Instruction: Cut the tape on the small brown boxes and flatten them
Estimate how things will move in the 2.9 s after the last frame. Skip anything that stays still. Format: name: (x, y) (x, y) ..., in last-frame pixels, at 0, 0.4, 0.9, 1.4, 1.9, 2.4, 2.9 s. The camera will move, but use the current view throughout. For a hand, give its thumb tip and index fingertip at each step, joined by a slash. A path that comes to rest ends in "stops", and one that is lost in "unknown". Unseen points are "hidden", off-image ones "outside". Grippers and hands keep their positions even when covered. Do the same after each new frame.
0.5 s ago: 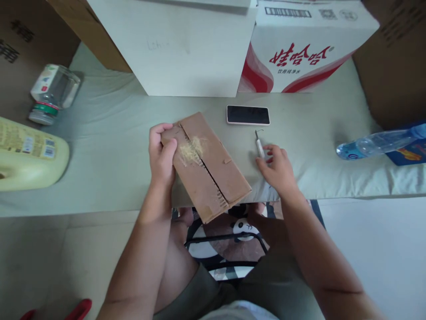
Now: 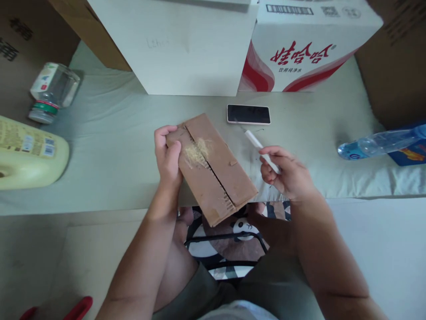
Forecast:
small brown cardboard box: (210, 169) (230, 172) (226, 173) stops
white utility knife: (262, 152) (312, 170) (252, 188) (239, 193) (243, 191) (253, 191) (253, 191)
left hand: (179, 139)/(176, 131) (193, 148)/(193, 136) (196, 150)/(195, 136) stops
right hand: (269, 156)/(260, 152) (303, 187)/(308, 176) (248, 192)/(237, 184) (238, 195)/(226, 189) (245, 194)/(231, 188) (254, 192)/(237, 187) (250, 190)/(235, 187)

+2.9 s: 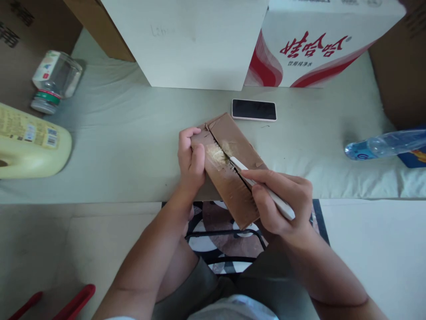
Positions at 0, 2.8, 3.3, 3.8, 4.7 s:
small brown cardboard box: (230, 167) (220, 152) (238, 135) stops
left hand: (201, 145)/(199, 132) (140, 125)/(173, 136) (178, 132)/(185, 132) unknown
right hand: (256, 187)/(239, 183) (272, 148)/(265, 145) (285, 146)/(279, 138) unknown

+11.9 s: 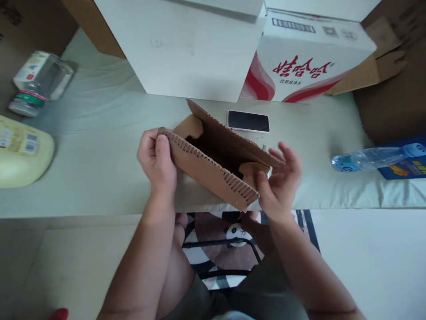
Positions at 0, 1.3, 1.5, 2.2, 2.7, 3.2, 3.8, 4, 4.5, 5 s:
small brown cardboard box: (216, 158) (217, 164) (217, 165) (205, 155) (228, 126) (239, 144) (216, 161) (217, 161) (219, 161) (221, 162)
white utility knife: (264, 148) (264, 148) (264, 148) (264, 148) (264, 148) (264, 148) (264, 148) (264, 148) (267, 165) (283, 165)
left hand: (157, 134)/(171, 139) (181, 138)/(186, 131) (181, 139)/(189, 131) (154, 137)/(159, 126) (186, 134)/(193, 146) (222, 164)/(218, 176) (192, 143)/(178, 126) (198, 147)/(187, 128) stops
right hand: (259, 173)/(273, 152) (261, 182)/(246, 176) (260, 183)/(245, 177) (258, 166)/(243, 158) (248, 188)/(254, 151) (274, 177)/(265, 158) (252, 180)/(239, 172) (254, 179)/(241, 172) (265, 164)/(268, 159) (286, 161)/(277, 143)

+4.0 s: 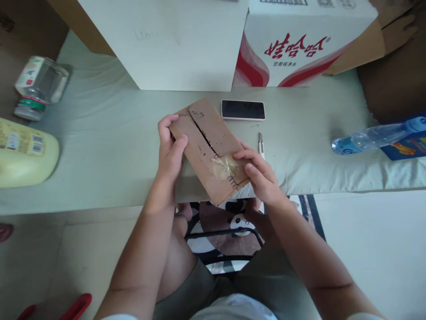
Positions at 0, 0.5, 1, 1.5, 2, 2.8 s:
white utility knife: (261, 147) (262, 152) (275, 151) (311, 164) (284, 179) (276, 181)
right hand: (244, 164)/(232, 159) (259, 151)/(263, 146) (278, 146)/(269, 129) (258, 168)/(258, 164) (250, 166)/(245, 169) (245, 167)/(240, 173)

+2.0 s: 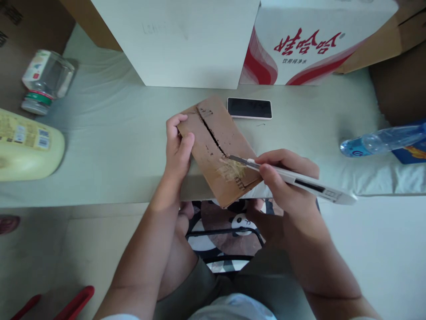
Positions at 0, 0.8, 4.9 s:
white utility knife: (296, 180) (285, 182) (269, 158)

